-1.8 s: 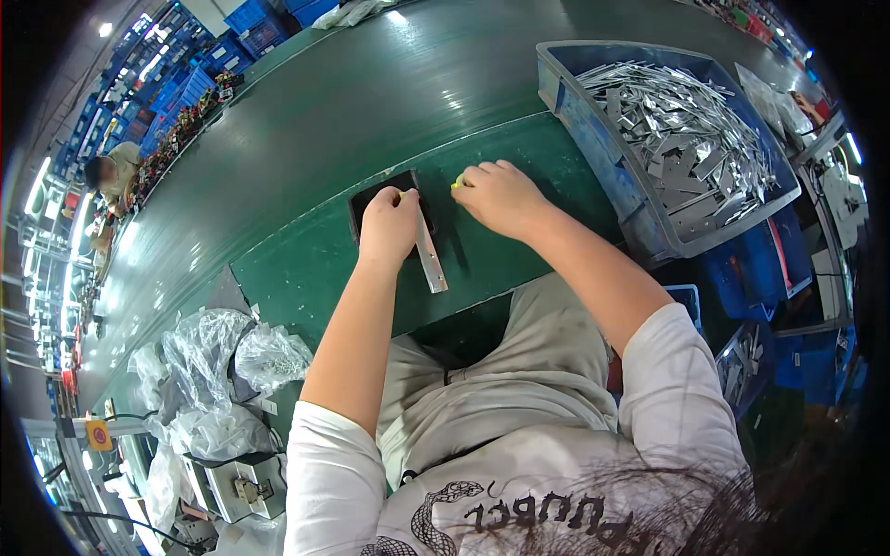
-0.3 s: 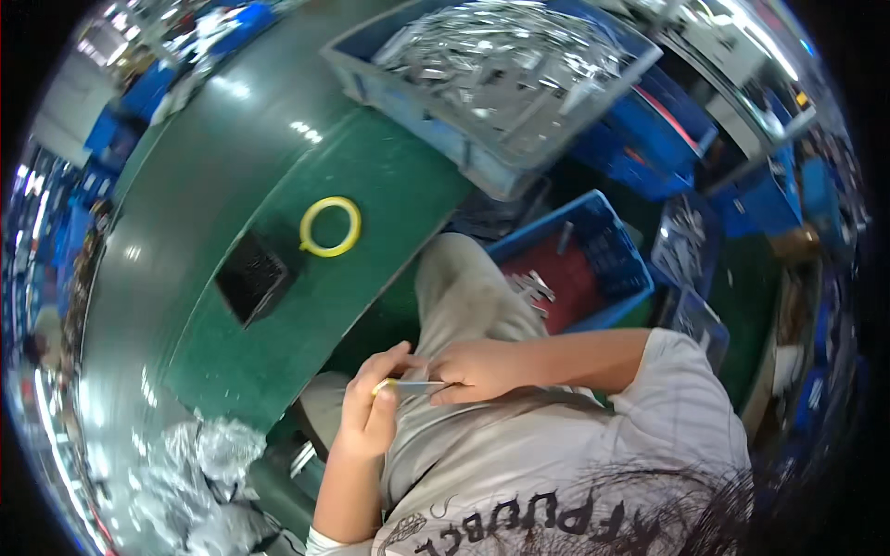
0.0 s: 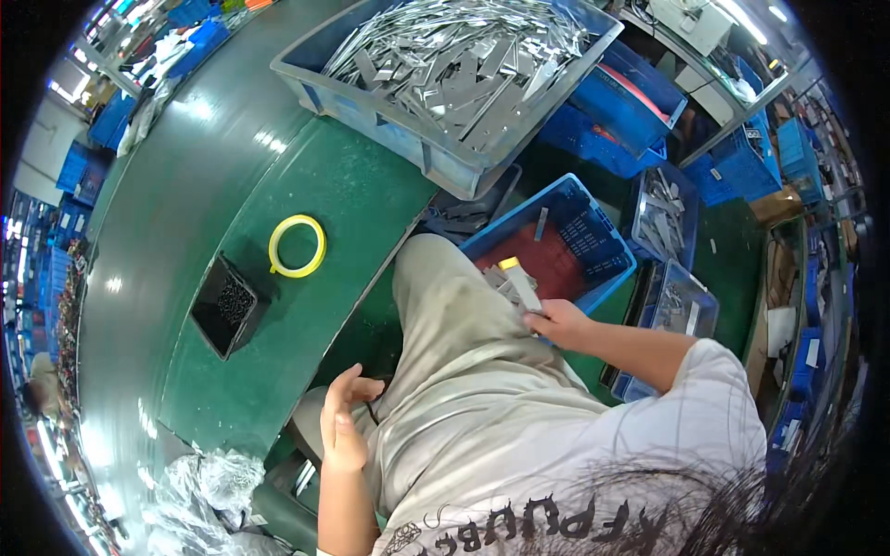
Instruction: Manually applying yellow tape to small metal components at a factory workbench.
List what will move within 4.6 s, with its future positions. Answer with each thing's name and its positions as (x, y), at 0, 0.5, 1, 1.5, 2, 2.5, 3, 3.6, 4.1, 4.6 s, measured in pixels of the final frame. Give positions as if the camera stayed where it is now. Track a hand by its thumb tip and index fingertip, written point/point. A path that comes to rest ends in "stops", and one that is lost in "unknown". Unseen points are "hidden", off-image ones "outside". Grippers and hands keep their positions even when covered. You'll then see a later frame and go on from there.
yellow tape roll: (298, 246) (298, 246) (298, 246) (298, 246) (298, 246) (310, 273) (368, 382) (368, 392) stops
flat metal strip: hidden hidden hidden (375, 154) (329, 398) (347, 423) (349, 441) (352, 435) stops
left hand: (344, 419)/(360, 367) (327, 398)/(367, 379) (315, 408)/(351, 396) (343, 395)/(328, 382) (347, 408)/(354, 388) (351, 429)/(363, 412) (342, 426)/(349, 419) (352, 423)/(354, 408) (347, 419)/(359, 409) (348, 417)/(358, 408)
right hand: (522, 328)/(526, 326) (514, 152)/(513, 126) (475, 109)/(466, 94) (438, 149)/(430, 144) (285, 331)/(272, 312) (321, 296)/(323, 285) (389, 404)/(359, 393) (400, 429)/(363, 425) stops

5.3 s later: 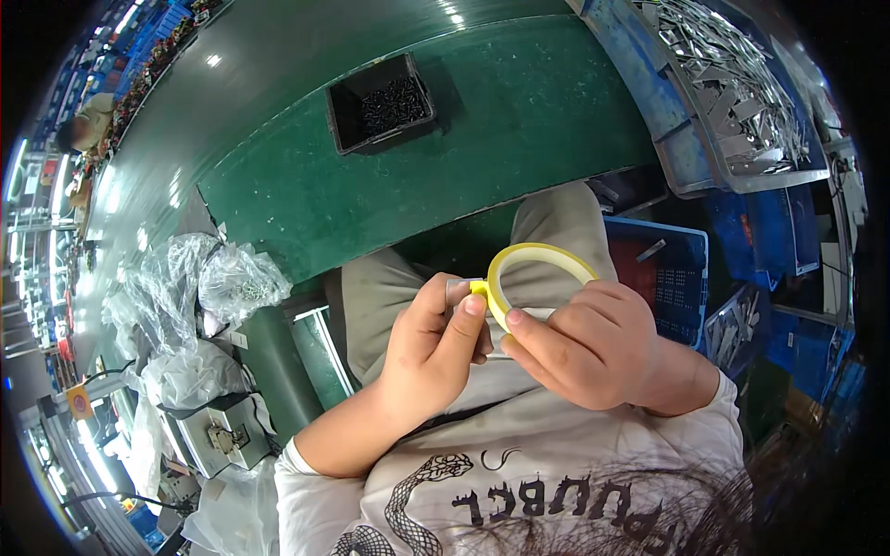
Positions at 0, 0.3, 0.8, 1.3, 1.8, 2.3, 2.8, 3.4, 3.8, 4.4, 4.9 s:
yellow tape roll: (542, 289) (542, 288) (543, 291) (542, 295) (544, 293) (543, 293) (548, 289) (545, 288) (549, 283) (557, 277) (558, 271)
flat metal strip: (459, 313) (459, 313) (457, 314) (459, 320) (460, 314) (466, 299) (467, 289) (462, 285) (468, 293) (479, 304) (478, 315)
left hand: (475, 300)/(486, 299) (476, 299)/(487, 300) (472, 299)/(485, 307) (469, 310)/(483, 315) (491, 324)/(471, 298) (474, 308)/(473, 253) (475, 301)/(455, 259) (477, 299)/(463, 282) (479, 308)/(462, 288) (475, 322)/(457, 298) (475, 326)/(460, 297)
right hand: (521, 345)/(512, 321) (521, 344)/(512, 320) (521, 342)/(514, 324) (520, 352)/(513, 334) (522, 347)/(516, 331) (518, 346)/(516, 328) (519, 341)/(516, 326) (515, 342)/(512, 324) (523, 330)/(516, 316) (532, 325)/(516, 311) (531, 327)/(505, 306)

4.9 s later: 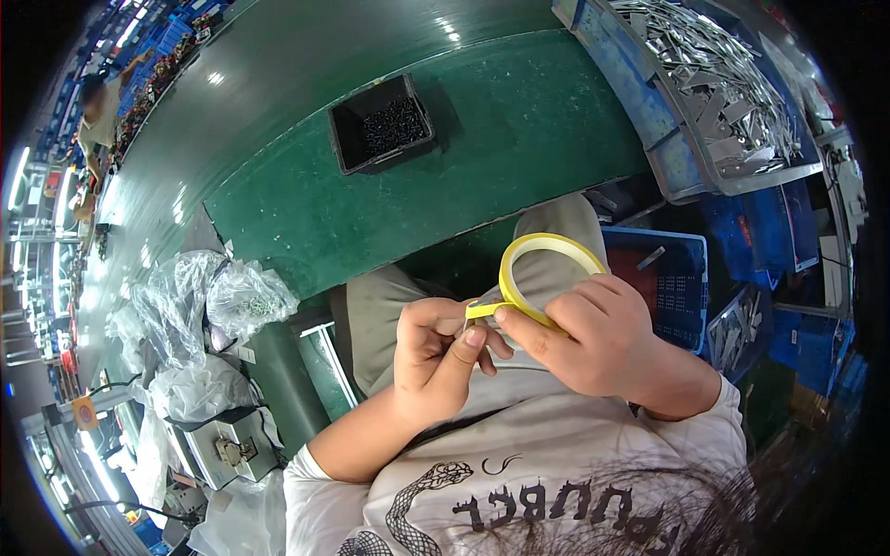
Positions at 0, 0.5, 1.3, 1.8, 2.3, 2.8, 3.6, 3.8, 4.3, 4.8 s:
flat metal strip: (478, 325) (477, 337) (479, 340) (480, 334) (491, 326) (489, 331) (479, 347) (477, 350) stops
left hand: (476, 336)/(462, 309) (471, 342)/(458, 311) (477, 318)/(484, 302) (503, 326)/(482, 295) (500, 337)/(493, 295) (495, 343)/(481, 305) (480, 347)/(478, 309) stops

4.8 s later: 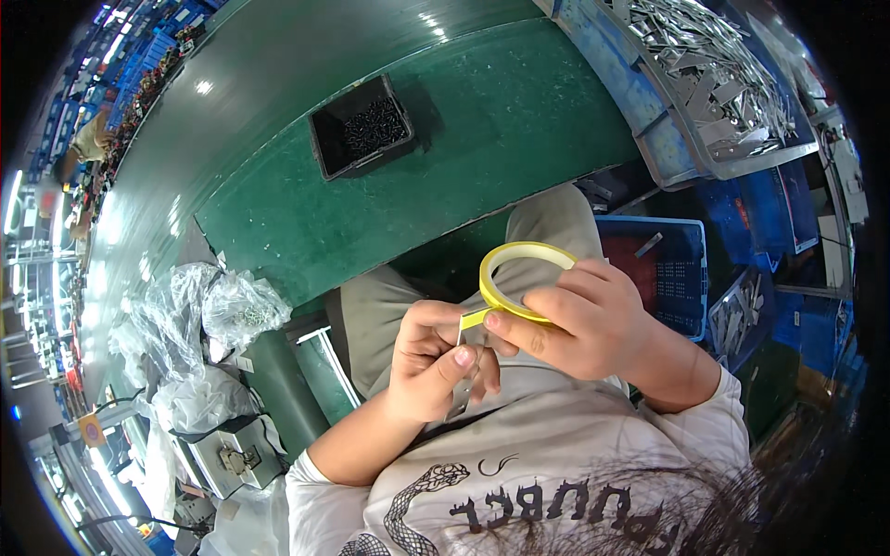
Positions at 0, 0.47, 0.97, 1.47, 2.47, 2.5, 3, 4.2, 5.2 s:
yellow tape roll: (530, 282) (514, 257) (504, 205) (448, 111) (451, 85) (455, 84) (504, 116) (505, 127) (505, 127)
flat metal strip: (459, 353) (458, 336) (434, 275) (409, 194) (409, 166) (410, 166) (376, 231) (627, 270) hidden
left hand: (462, 350)/(460, 309) (450, 291)/(469, 288) (426, 222)/(434, 238) (395, 123)/(395, 149) (388, 102)/(386, 126) (387, 102)/(386, 125) (335, 160)/(350, 167) (386, 292)/(384, 299) (384, 316)/(381, 314)
right hand: (514, 331)/(495, 322) (506, 306)/(474, 288) (503, 239)/(472, 224) (464, 126)/(426, 120) (457, 99)/(433, 97) (463, 99)/(440, 95) (520, 182)/(500, 152) (633, 306)/(637, 303) (738, 56)/(740, 54)

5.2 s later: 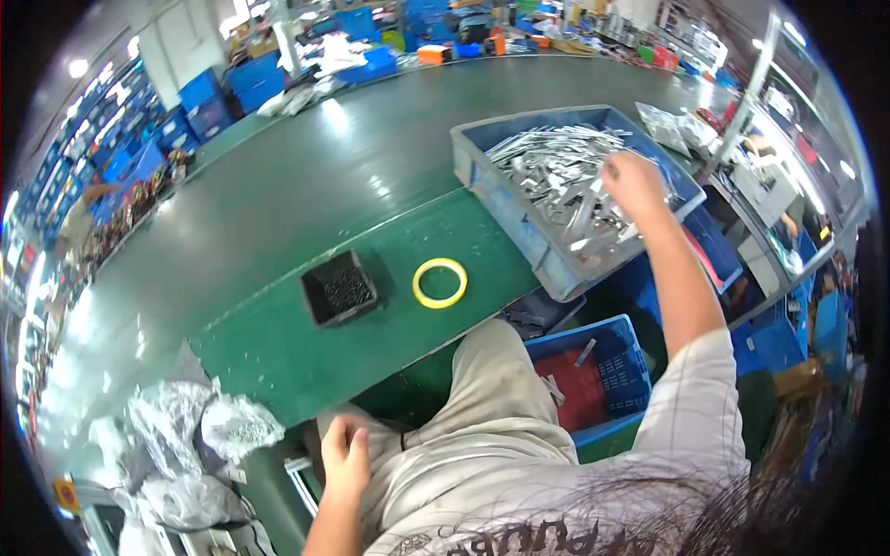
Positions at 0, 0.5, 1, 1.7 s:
yellow tape roll: (439, 284) (439, 284) (442, 277) (442, 394)
flat metal strip: (590, 206) (440, 413) (389, 426) (375, 428)
left hand: (364, 431)/(361, 430) (463, 424)/(456, 383) (387, 404)/(409, 419) (413, 424)/(405, 427)
right hand: (606, 172)/(609, 168) (458, 395)/(450, 389) (441, 300)/(446, 288) (466, 438)/(463, 418)

